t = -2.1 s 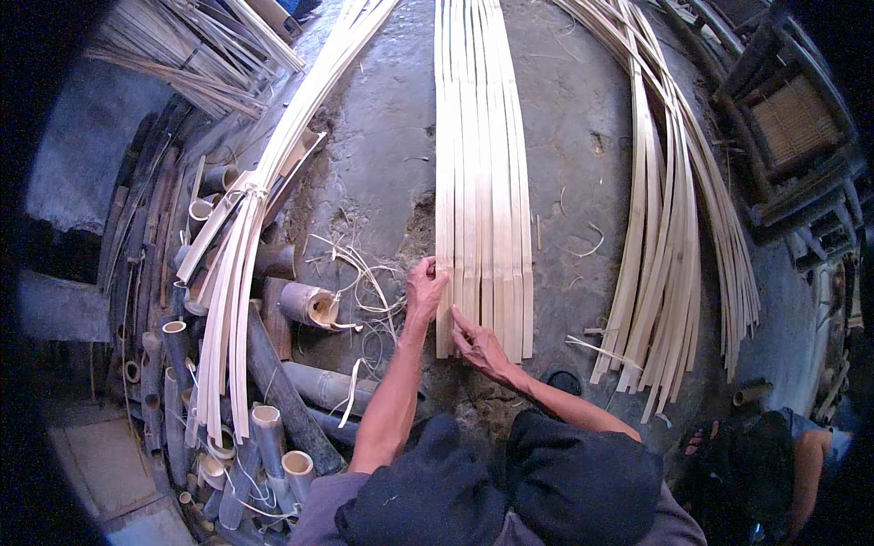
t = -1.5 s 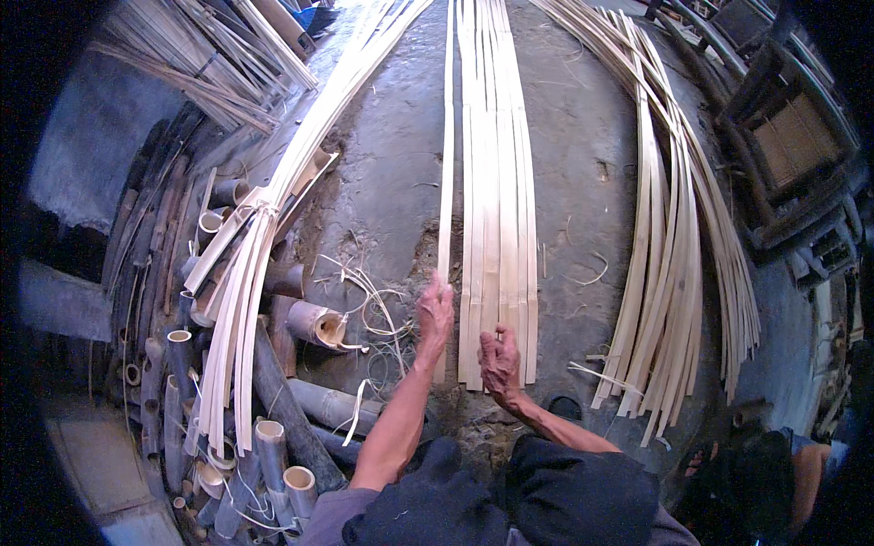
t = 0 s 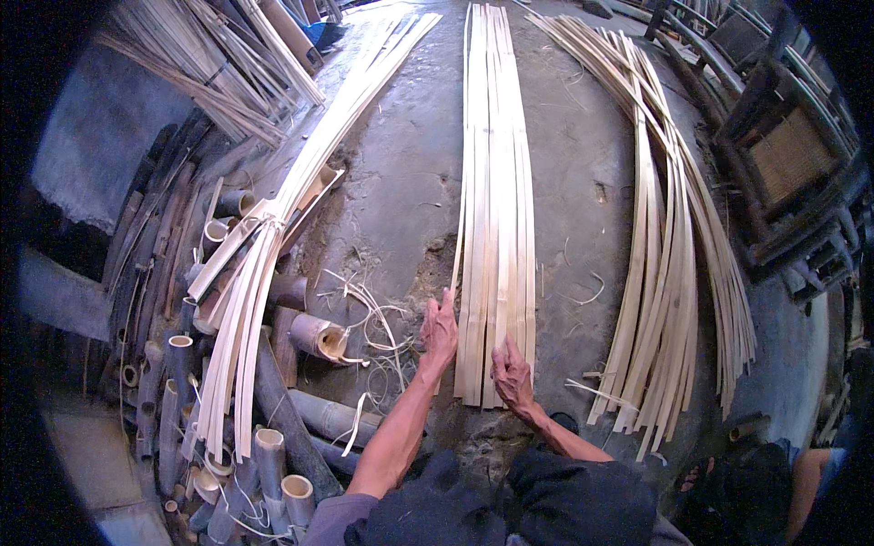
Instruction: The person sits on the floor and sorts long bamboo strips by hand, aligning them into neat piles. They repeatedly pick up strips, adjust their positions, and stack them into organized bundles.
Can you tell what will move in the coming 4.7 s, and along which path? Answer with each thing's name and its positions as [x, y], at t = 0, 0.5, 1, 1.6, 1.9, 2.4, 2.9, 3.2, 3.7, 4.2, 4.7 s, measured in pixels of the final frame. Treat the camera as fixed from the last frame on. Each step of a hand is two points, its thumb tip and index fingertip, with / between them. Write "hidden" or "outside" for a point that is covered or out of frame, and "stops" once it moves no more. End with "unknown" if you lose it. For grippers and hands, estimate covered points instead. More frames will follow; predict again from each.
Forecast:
long pale bamboo strip: [529, 177] [529, 177] [529, 177] [529, 177] [529, 177] [529, 177] [540, 175] [639, 157] [658, 157] [647, 175] [641, 181]
long pale bamboo strip: [462, 177] [466, 179] [448, 178] [456, 177] [455, 181] [462, 157] stops
left hand: [449, 311]/[444, 291] [455, 309]/[452, 289] [445, 289]/[431, 282] [453, 300]/[449, 293] [450, 304]/[439, 281] [450, 313]/[441, 290] [512, 352]/[510, 321] [507, 352]/[506, 323] unknown
right hand: [497, 351]/[509, 330] [496, 352]/[508, 330] [479, 349]/[498, 320] [452, 362]/[463, 334] [454, 359]/[460, 333] [469, 367]/[469, 337] [531, 337]/[543, 322] [618, 316]/[616, 310] [634, 316]/[643, 306] [626, 335]/[638, 322] [513, 344]/[523, 331]

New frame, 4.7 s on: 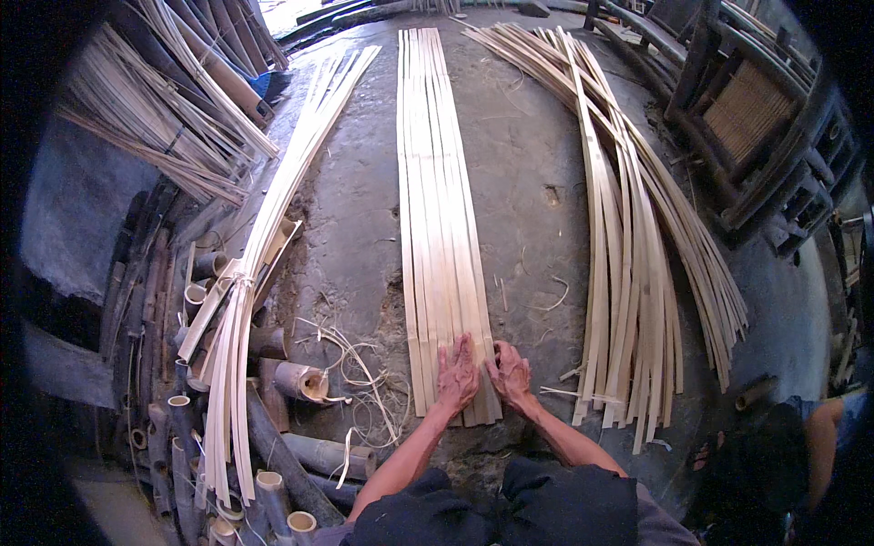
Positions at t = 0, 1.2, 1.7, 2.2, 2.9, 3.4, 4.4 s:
long pale bamboo strip: [467, 191] [674, 189] hidden hidden hidden hidden hidden
long pale bamboo strip: [459, 191] [459, 191] [459, 191] [478, 187] [643, 166] [653, 199] hidden
long pale bamboo strip: [451, 191] [451, 191] [451, 191] [451, 191] [451, 191] [469, 199] [647, 150]
left hand: [478, 366]/[469, 336] [466, 395]/[459, 366] [468, 397]/[462, 371] [473, 393]/[468, 368] [484, 398]/[464, 365] [479, 396]/[473, 367] [487, 410]/[486, 399]
right hand: [491, 359]/[499, 345] [719, 315]/[724, 305] [629, 317]/[632, 305] [501, 334]/[503, 332] [646, 305]/[657, 294] [653, 330]/[666, 321] [686, 282]/[694, 266]

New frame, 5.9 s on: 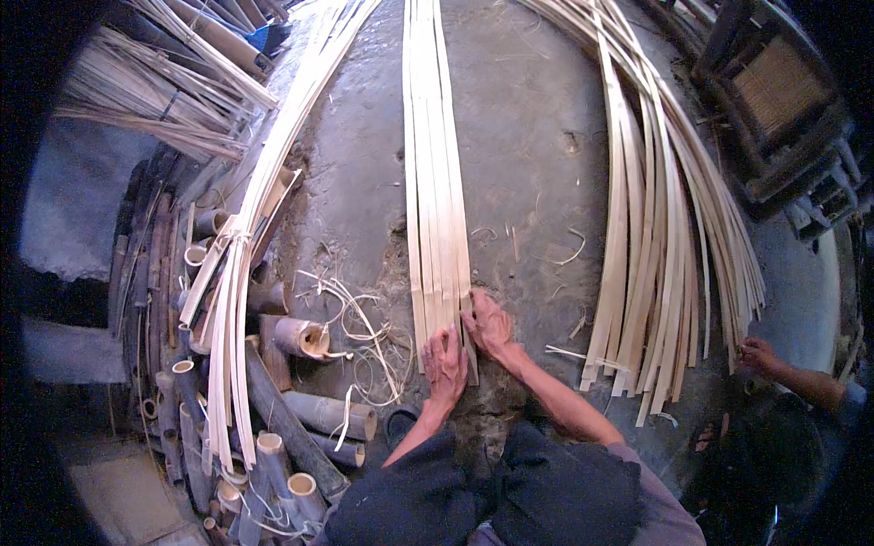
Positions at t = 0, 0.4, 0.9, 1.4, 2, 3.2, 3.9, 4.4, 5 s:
long pale bamboo strip: [452, 150] [530, 118] [620, 107] [614, 128] [612, 132] hidden hidden hidden hidden
long pale bamboo strip: [444, 150] [444, 150] [444, 150] [444, 150] [440, 153] [686, 131] hidden hidden hidden
long pale bamboo strip: [436, 150] [436, 150] [436, 150] [436, 150] [436, 150] [436, 150] [431, 143] [525, 116] [679, 105]
left hand: [462, 353]/[452, 327] [466, 354]/[455, 329] [463, 355]/[451, 330] [458, 355]/[447, 331] [463, 350]/[450, 327] [451, 355]/[443, 333] [458, 353]/[449, 319] [450, 338]/[432, 315] [421, 308]/[387, 286]
right hand: [468, 309]/[476, 298] [558, 268]/[552, 266] [612, 262]/[629, 243] [609, 290]/[625, 273] [462, 311]/[466, 309] [739, 253]/[740, 244] [611, 286]/[605, 277] [566, 259]/[560, 265] [674, 267]/[692, 249]

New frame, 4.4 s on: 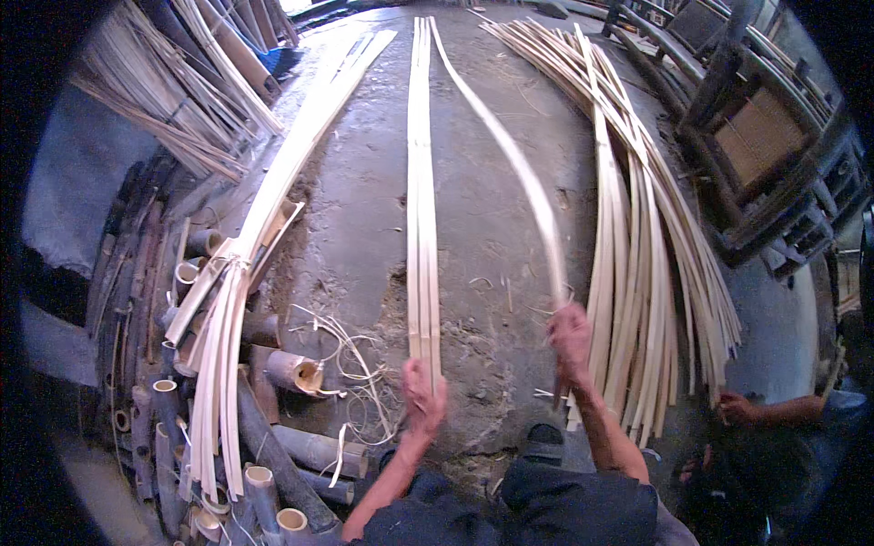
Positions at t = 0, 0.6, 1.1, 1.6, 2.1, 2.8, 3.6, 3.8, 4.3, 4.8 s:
long pale bamboo strip: [526, 175] [665, 168] [649, 195] [658, 212] stops
long pale bamboo strip: [429, 184] [429, 184] [429, 184] [439, 191] [442, 188] [672, 192] [683, 205] [687, 209] hidden hidden
left hand: [443, 382]/[427, 359] [414, 352]/[382, 328] [405, 313]/[387, 300] [435, 305]/[434, 301] [421, 317]/[420, 314] [412, 316]/[410, 315] [407, 318]/[404, 317] stops
right hand: [558, 309]/[551, 314] [656, 314]/[671, 298] [639, 366]/[650, 355] [478, 368]/[480, 360] [449, 361]/[460, 337] [701, 294]/[709, 282] [715, 302]/[722, 290] [721, 308]/[726, 299] [732, 319]/[736, 309] [726, 321]/[731, 317]

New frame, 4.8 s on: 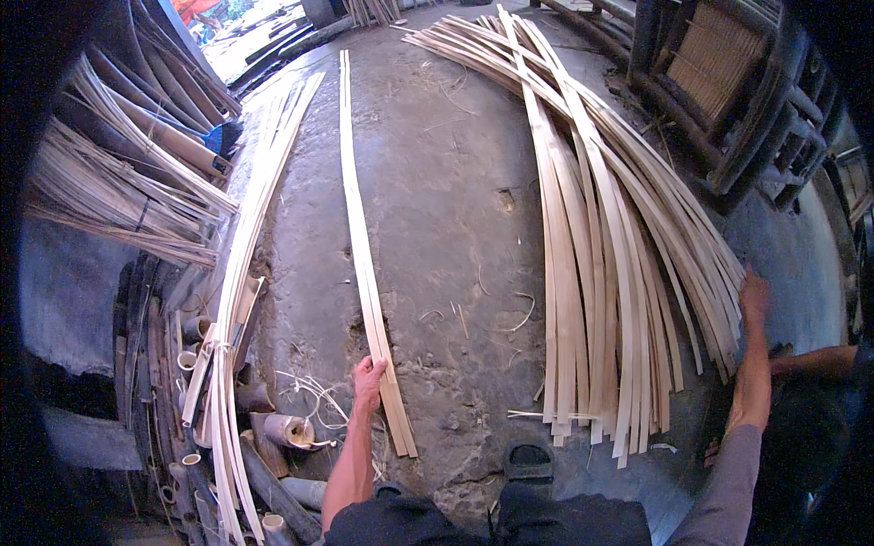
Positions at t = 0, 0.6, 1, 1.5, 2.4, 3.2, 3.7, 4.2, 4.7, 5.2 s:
long pale bamboo strip: [362, 225] [410, 221] [555, 119] [548, 156] [551, 160] [551, 160] hidden hidden hidden hidden
long pale bamboo strip: [354, 225] [384, 230] [376, 236] [379, 240] [503, 154] [657, 158] hidden hidden hidden hidden
tied bundle of bamboo strips: [236, 262] [236, 262] [236, 262] [236, 262] [236, 262] [236, 262] [236, 262] [245, 283] [236, 317] [268, 312]
thin bamboo binding tie: [221, 345] [221, 345] [221, 345] [221, 345] [221, 345] [221, 345] [221, 345] [221, 345] [224, 400] [284, 451]
left hand: [384, 360]/[384, 358] [455, 380]/[459, 378] [444, 386]/[448, 385] [440, 388]/[443, 387] [465, 384]/[476, 381] [445, 433]/[453, 429] [355, 452]/[348, 440] [253, 429]/[213, 407] [247, 495]/[218, 479] outside/[312, 541]
right hand: [742, 278]/[746, 271] [475, 402]/[474, 406] [559, 324]/[580, 283] [561, 333]/[578, 310] [575, 336]/[584, 316] [731, 261]/[735, 247] [700, 297]/[703, 282] [646, 276]/[643, 262] [342, 326]/[344, 317] [241, 410]/[252, 417]

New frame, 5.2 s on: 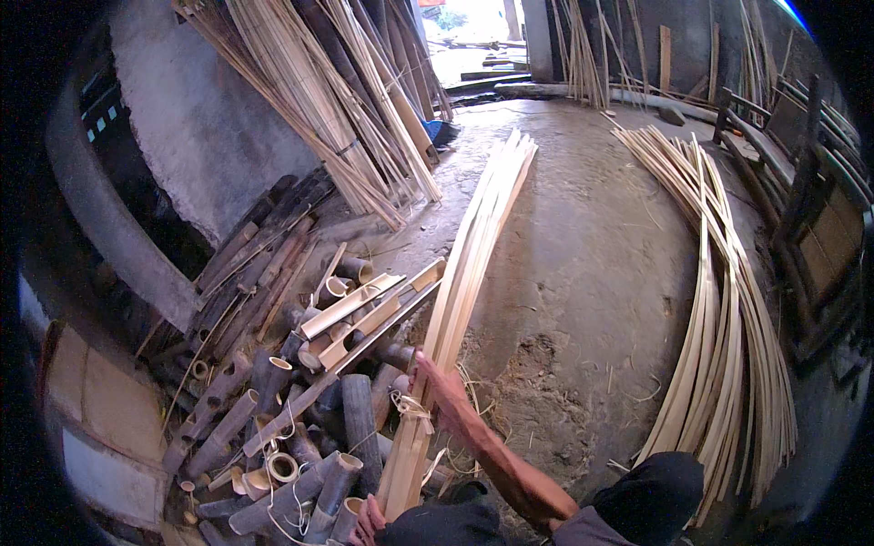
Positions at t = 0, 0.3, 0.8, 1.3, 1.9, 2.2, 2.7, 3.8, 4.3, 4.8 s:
tied bundle of bamboo strips: [457, 293] [475, 248] [517, 312] [516, 349] [519, 347] [516, 346] [521, 355] [519, 348] stops
thin bamboo binding tie: [414, 409] [430, 375] [490, 379] [503, 388] [510, 391] [507, 386] [499, 406] [494, 390] [483, 389] [485, 394]
left hand: [388, 523]/[364, 501] [415, 495]/[380, 466] [455, 488]/[464, 485] [480, 485]/[478, 485] [486, 491]/[484, 490] stops
right hand: [421, 353]/[418, 366] [435, 311]/[431, 314] [499, 334]/[491, 346] [508, 381]/[506, 370] [513, 393]/[517, 388] [503, 360]/[503, 355] [503, 414]/[501, 418] [497, 389]/[501, 389] [503, 404]/[506, 408] [479, 405]/[479, 405]

